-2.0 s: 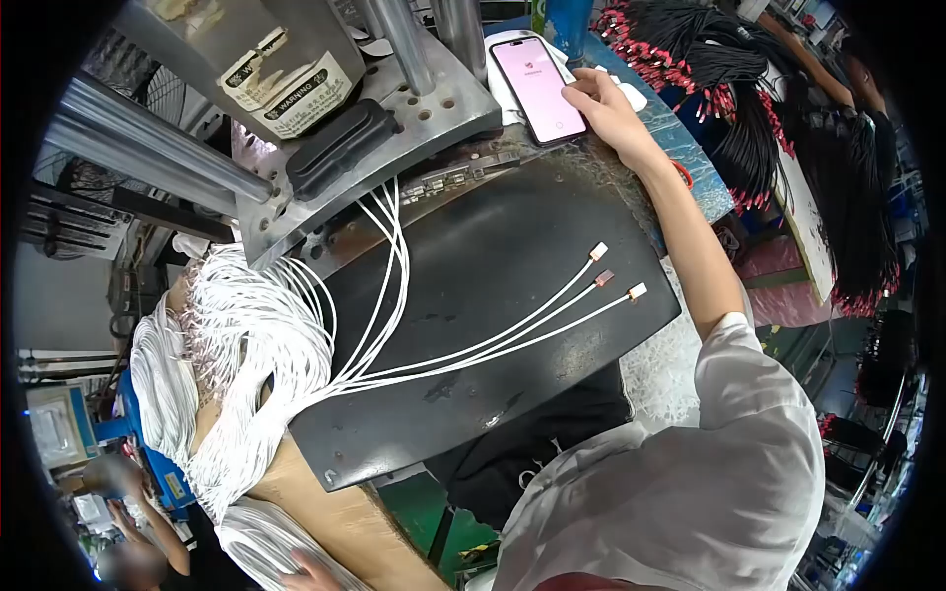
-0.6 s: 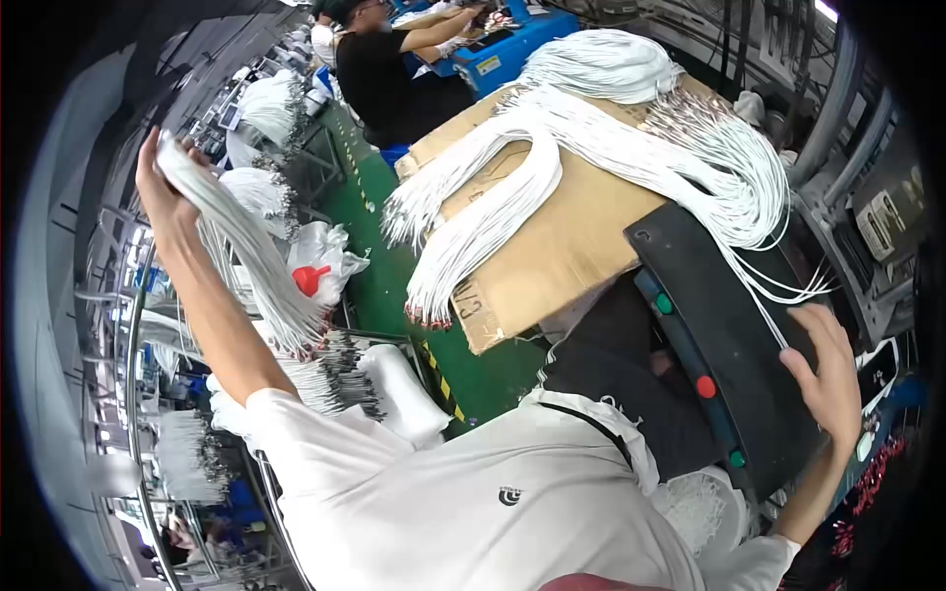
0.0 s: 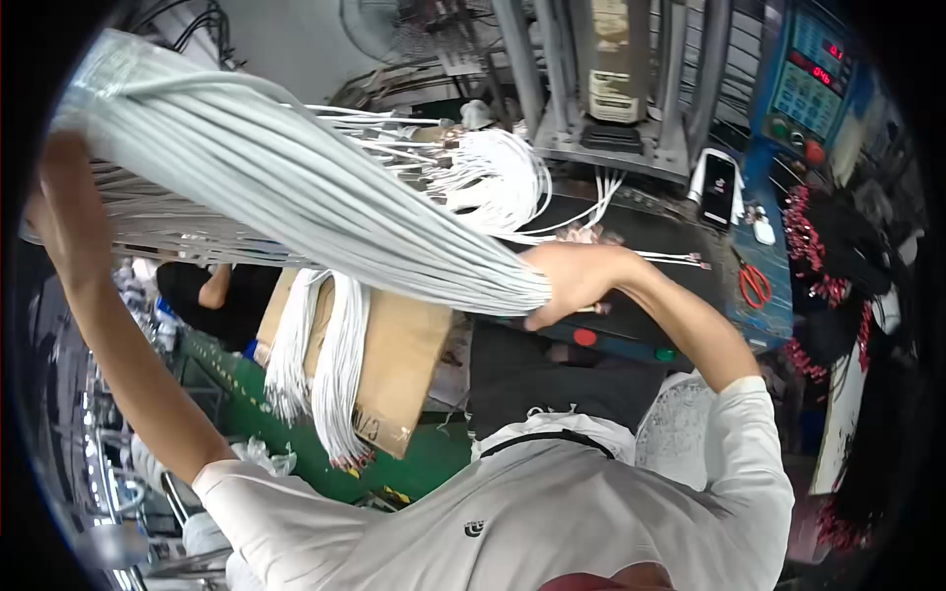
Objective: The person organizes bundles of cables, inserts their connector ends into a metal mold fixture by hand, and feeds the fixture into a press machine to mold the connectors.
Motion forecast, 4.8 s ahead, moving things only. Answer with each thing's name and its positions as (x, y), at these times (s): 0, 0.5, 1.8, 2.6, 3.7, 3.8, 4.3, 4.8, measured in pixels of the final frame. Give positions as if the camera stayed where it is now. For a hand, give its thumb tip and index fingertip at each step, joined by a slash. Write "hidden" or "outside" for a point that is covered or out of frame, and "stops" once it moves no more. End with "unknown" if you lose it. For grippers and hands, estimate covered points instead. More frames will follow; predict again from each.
large bundle of white cables: (281, 185) (411, 296) (570, 249) (634, 242) stops
small bunch of white cables: (650, 256) (650, 256) (650, 256) (635, 257) (623, 226) (629, 224) (604, 292) (609, 288)
right hand: (535, 331)/(503, 299) (614, 419)/(589, 425) (601, 318)/(597, 260) (724, 223)/(742, 193) (646, 229)/(647, 242) (660, 230)/(659, 238) (639, 231)/(636, 218) (735, 193)/(732, 187)

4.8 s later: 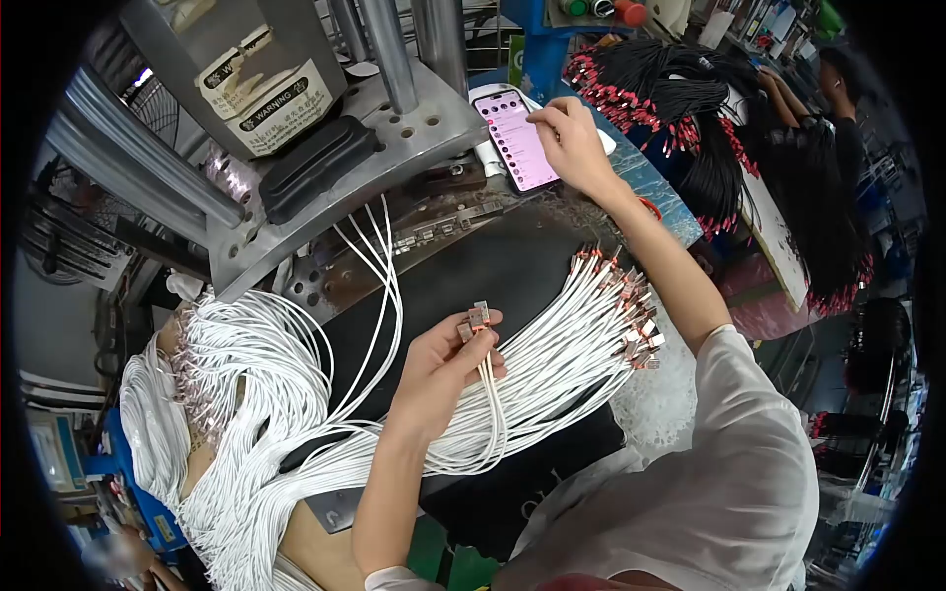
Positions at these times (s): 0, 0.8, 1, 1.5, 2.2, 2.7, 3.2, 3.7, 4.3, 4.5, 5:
metal mold fixture bar: (446, 226) (455, 235) (463, 257) (449, 260) (482, 272) (487, 272) (487, 272) (466, 267) (437, 276) (452, 276) (459, 282)
left hand: (488, 332)/(496, 316) (479, 323)/(482, 311) (471, 317)/(475, 311) (481, 314)/(474, 313) (465, 313)/(467, 309) (466, 314)/(475, 312) (478, 316)/(484, 318) (466, 313)/(473, 311) (461, 307)/(469, 301) (466, 317)/(474, 314) (471, 314)/(479, 317)
right hand: (544, 125)/(535, 119) (464, 245)/(463, 223) (483, 265)/(477, 243) (464, 266)/(461, 279) (496, 282)/(487, 263) (535, 177)/(534, 149) (532, 276)/(534, 256) (478, 278)/(478, 258) (468, 294)/(457, 282) (484, 303)/(466, 280) (484, 306)/(464, 276)

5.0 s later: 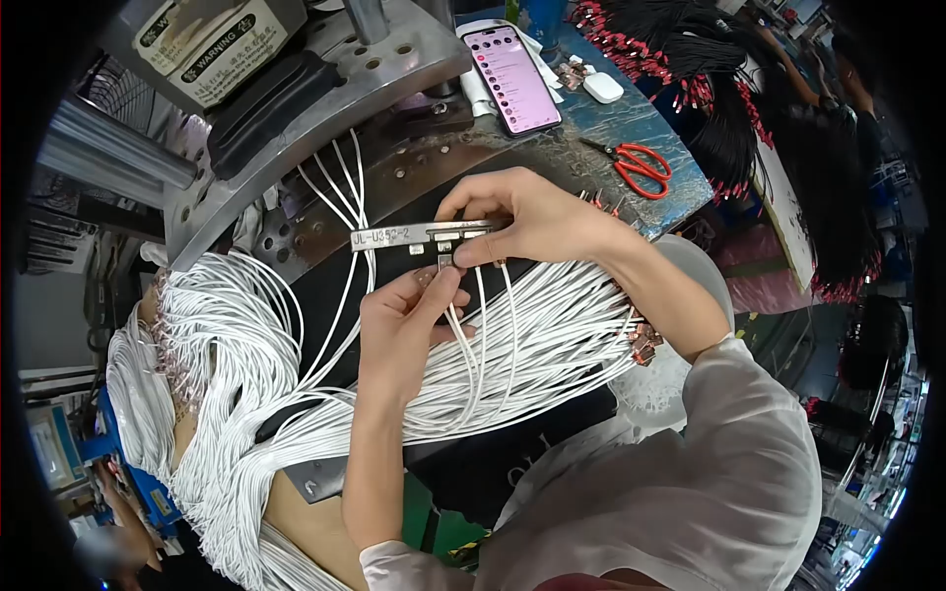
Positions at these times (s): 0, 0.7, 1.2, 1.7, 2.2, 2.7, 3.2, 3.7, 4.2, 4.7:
small bunch of white cables: (361, 259) (361, 259) (356, 207) (343, 215) (219, 323) hidden hidden hidden hidden hidden
small bunch of white cables: (476, 337) (484, 330) (489, 307) (489, 307) (489, 307) (491, 305) (355, 217) (363, 236) (363, 264) (363, 264)
metal mold fixture bar: (436, 233) (451, 244) (463, 232) (463, 232) (463, 232) (452, 238) hidden hidden hidden hidden
metal mold fixture bar: hidden hidden hidden hidden (384, 181) (424, 169) stops
left hand: (449, 271)/(459, 274) (442, 288)/(438, 300) (382, 173)/(358, 180) (352, 173)/(347, 195) (168, 342)/(150, 335) (550, 318)/(514, 282) (380, 176)/(365, 191) (371, 169)/(348, 177) (454, 506)/(451, 445) (403, 456)/(401, 436)
right hand: (464, 263)/(442, 227) (486, 262)/(468, 237) (352, 78)/(347, 72) (354, 98)/(339, 94) (433, 169)/(416, 158) (525, 219)/(509, 204) (359, 72)/(346, 62) (352, 99)/(349, 81) (638, 495)/(578, 503) (593, 362)/(583, 352)

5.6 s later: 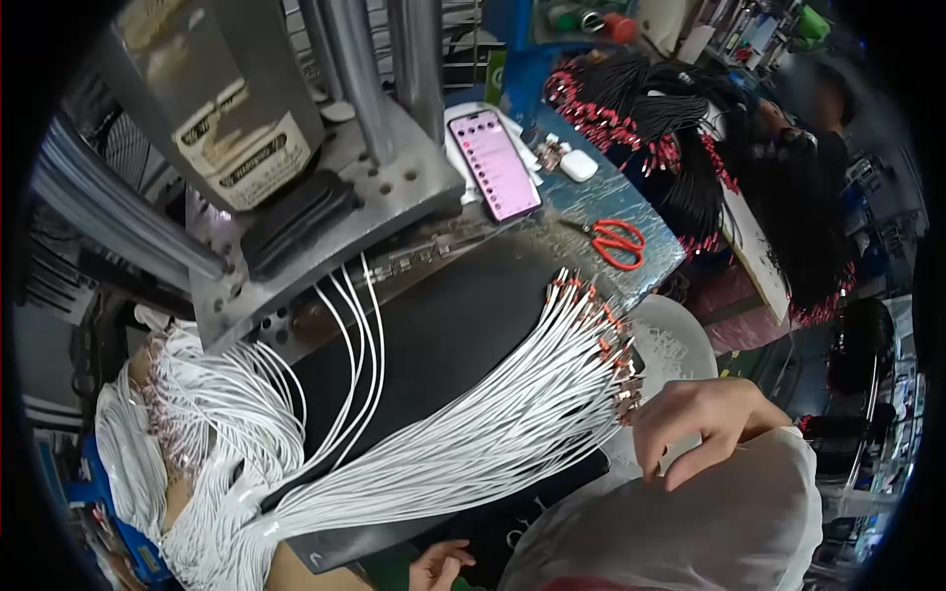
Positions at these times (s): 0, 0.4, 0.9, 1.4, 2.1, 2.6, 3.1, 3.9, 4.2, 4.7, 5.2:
left hand: (462, 556)/(467, 538) (494, 573)/(493, 542) (492, 585)/(490, 556) (364, 310)/(310, 286) (343, 249)/(299, 230) (381, 372)/(328, 325) (404, 563)/(412, 529) (409, 533)/(412, 515) (399, 564)/(376, 543) (393, 528)/(380, 512) (468, 573)/(469, 554)
right hand: (666, 488)/(650, 481) (618, 26)/outside outside outside (594, 18)/outside (644, 18)/outside (581, 469)/(582, 465) (600, 14)/outside (571, 518)/(567, 508) (587, 424)/(572, 419) (640, 494)/(630, 490)

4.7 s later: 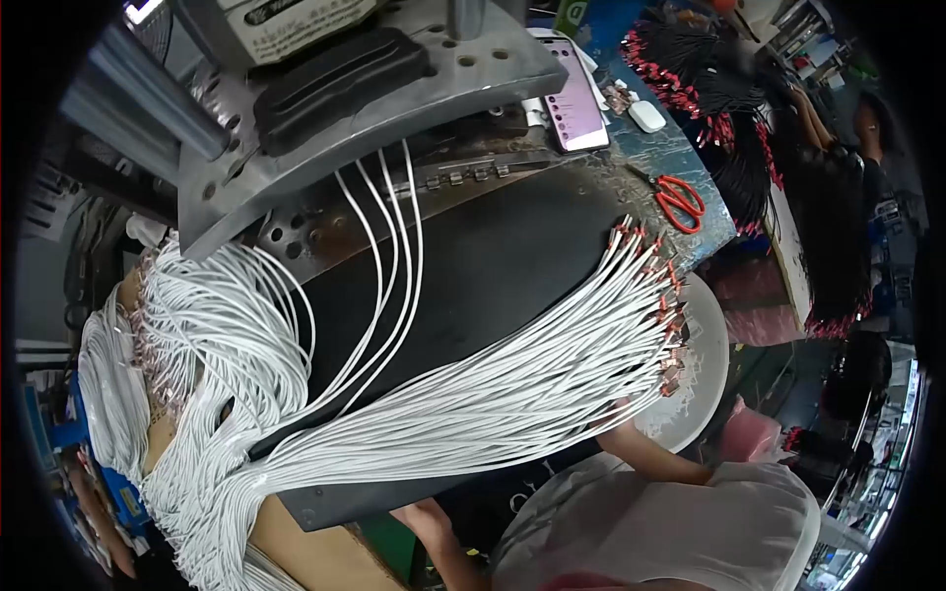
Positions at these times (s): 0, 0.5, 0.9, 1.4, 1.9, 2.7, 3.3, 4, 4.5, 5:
small bunch of white cables: hidden hidden hidden hidden hidden hidden hidden hidden (429, 343) (471, 272)
left hand: (394, 481)/(380, 461) (478, 542)/(478, 518) (450, 334)/(453, 298) (427, 327)/(412, 287) (427, 326)/(411, 287) (425, 327)/(408, 286) (426, 327)/(410, 287) (491, 412)/(470, 377) (336, 348)/(335, 343) (336, 325)/(341, 316)
right hand: (609, 388)/(593, 380) (661, 471)/(648, 465) (602, 106)/(614, 62) (597, 127)/(601, 71) (598, 121)/(603, 74) (598, 118)/(604, 73) (566, 133)/(567, 104) (541, 113)/(599, 90) (533, 362)/(509, 325) (595, 307)/(581, 294)

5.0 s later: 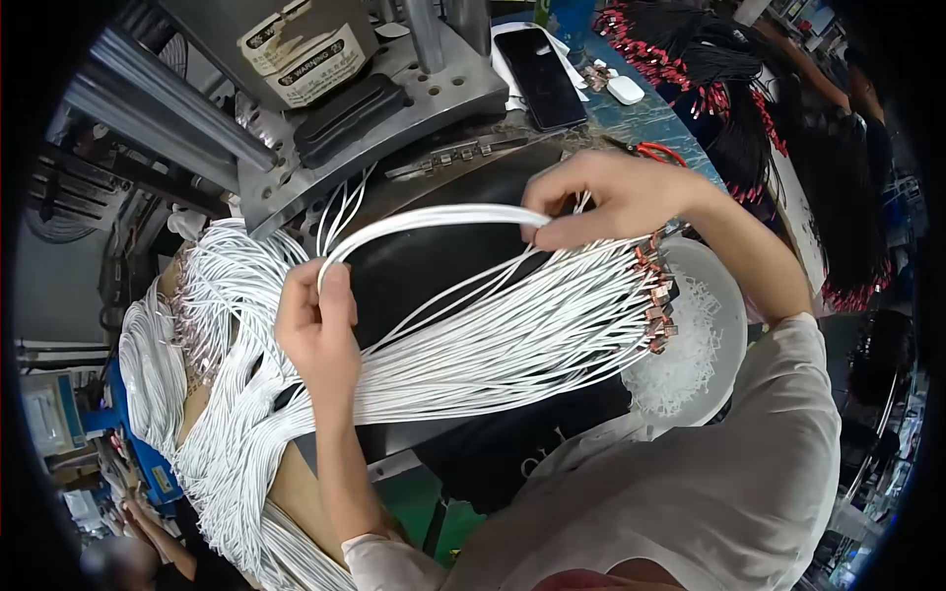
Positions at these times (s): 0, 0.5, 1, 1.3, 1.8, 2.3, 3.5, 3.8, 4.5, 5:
small bunch of white cables: (331, 229) (331, 229) (331, 229) (331, 229) (331, 229) (331, 229) (348, 195) (358, 183) (183, 273) hidden
small bunch of white cables: (429, 217) (529, 294) (495, 310) (493, 304) (493, 301) (494, 302) (503, 258) (503, 258) (503, 258) (509, 249)
metal mold fixture bar: (455, 154) (455, 154) (466, 178) (459, 176) (453, 189) (449, 198) (469, 193) stops
left hand: (339, 270)/(344, 264) (550, 205)/(561, 218) (495, 250)/(496, 239) (491, 245)/(485, 239) (484, 239)/(483, 238) (482, 233)/(484, 241) (402, 185)/(384, 163) (399, 149)/(382, 140) (194, 272)/(181, 274) (550, 270)/(511, 241)
right hand: (545, 246)/(539, 240) (501, 155)/(488, 168) (481, 184)/(491, 178) (483, 180)/(474, 195) (480, 194)/(472, 203) (479, 201)/(472, 208) (431, 113)/(416, 96) (407, 79)/(396, 67) (432, 158)/(431, 147) (532, 177)/(517, 161)

